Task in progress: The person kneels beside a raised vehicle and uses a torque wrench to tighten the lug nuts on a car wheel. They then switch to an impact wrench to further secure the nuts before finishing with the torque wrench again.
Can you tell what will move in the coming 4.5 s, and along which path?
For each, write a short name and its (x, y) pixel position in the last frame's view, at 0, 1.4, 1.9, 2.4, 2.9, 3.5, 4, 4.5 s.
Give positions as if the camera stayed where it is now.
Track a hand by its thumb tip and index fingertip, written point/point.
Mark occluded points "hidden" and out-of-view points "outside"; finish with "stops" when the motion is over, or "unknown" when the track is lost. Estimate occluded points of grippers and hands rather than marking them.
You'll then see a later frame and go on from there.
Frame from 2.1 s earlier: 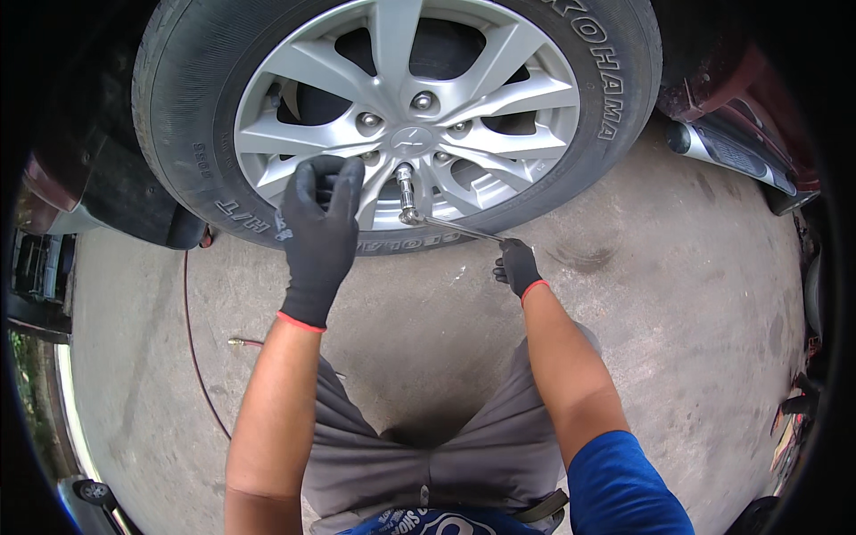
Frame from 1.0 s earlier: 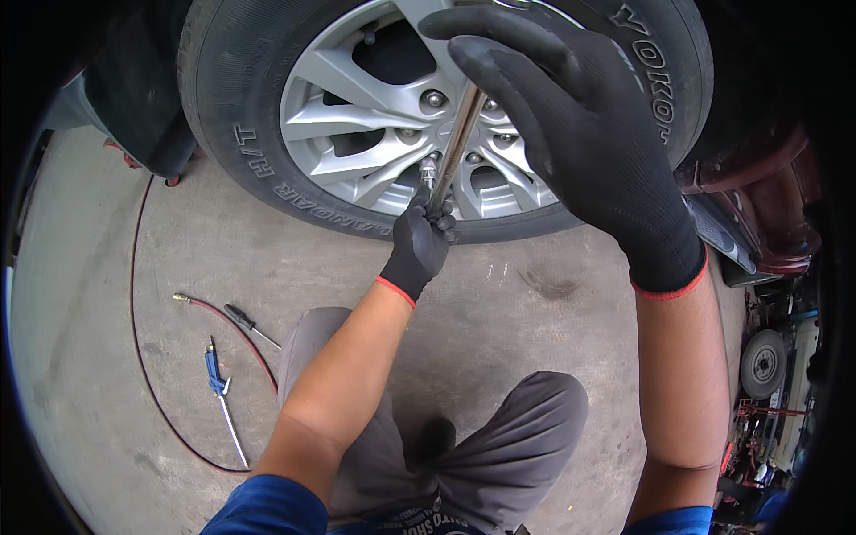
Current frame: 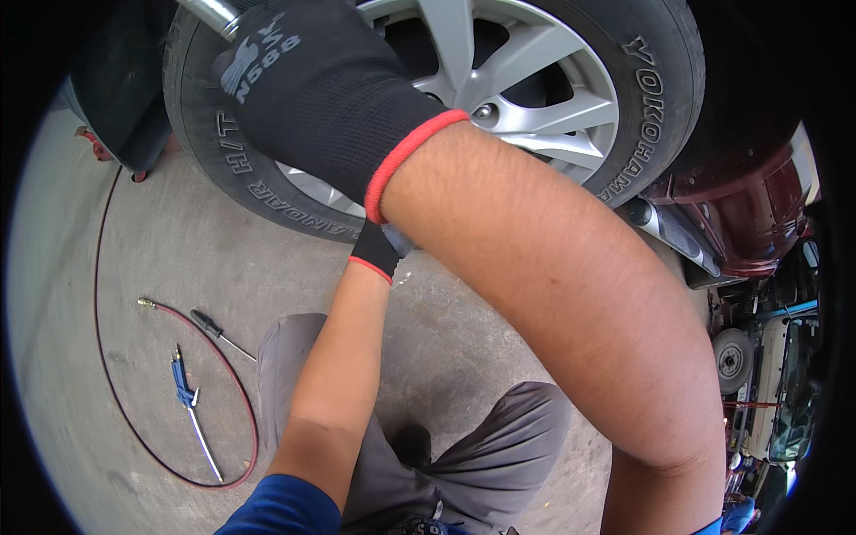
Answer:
long chrome socket wrench: (247, 37) (410, 243) (473, 260) (535, 118) (536, 175) (535, 216) (547, 220) (99, 92)
left hand: (404, 178)/(416, 186) (406, 190)/(396, 201) (399, 198)/(400, 221) (401, 195)/(424, 206) (393, 183)/(414, 193) (416, 178)/(415, 200) (403, 192)/(413, 210) (394, 194)/(407, 194)
right hand: (270, 90)/(272, 71) (423, 268)/(431, 262) (543, 285)/(549, 283) (730, 53)/(698, 16) (148, 41)/(160, 34) (639, 209)/(637, 211) (667, 223)/(662, 210) (111, 69)/(122, 55)

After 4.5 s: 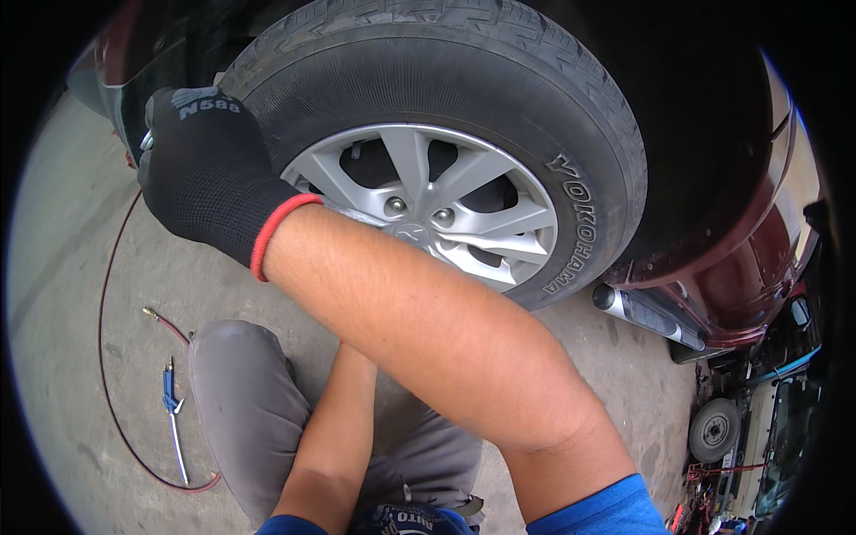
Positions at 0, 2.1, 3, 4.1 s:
long chrome socket wrench: (148, 140) (471, 300) (525, 312) (553, 281)
left hand: (375, 269)/(385, 272) outside (418, 288)/(422, 305) (452, 249)/(458, 265)
right hand: (164, 150)/(172, 138) (521, 306)/(561, 294) (626, 302)/(640, 289) (640, 279)/(648, 266)

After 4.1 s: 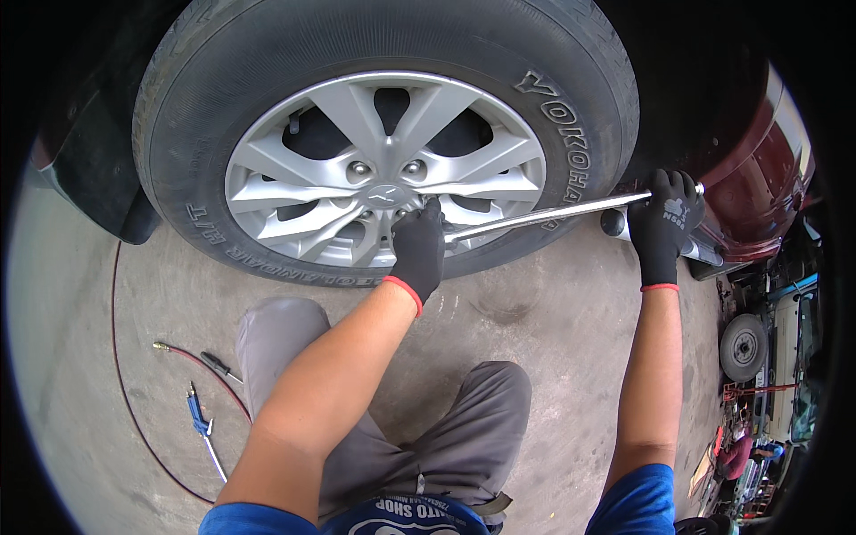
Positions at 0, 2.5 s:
long chrome socket wrench: (551, 215) (486, 253)
right hand: (648, 200)/(654, 184) (581, 222)/(569, 244)

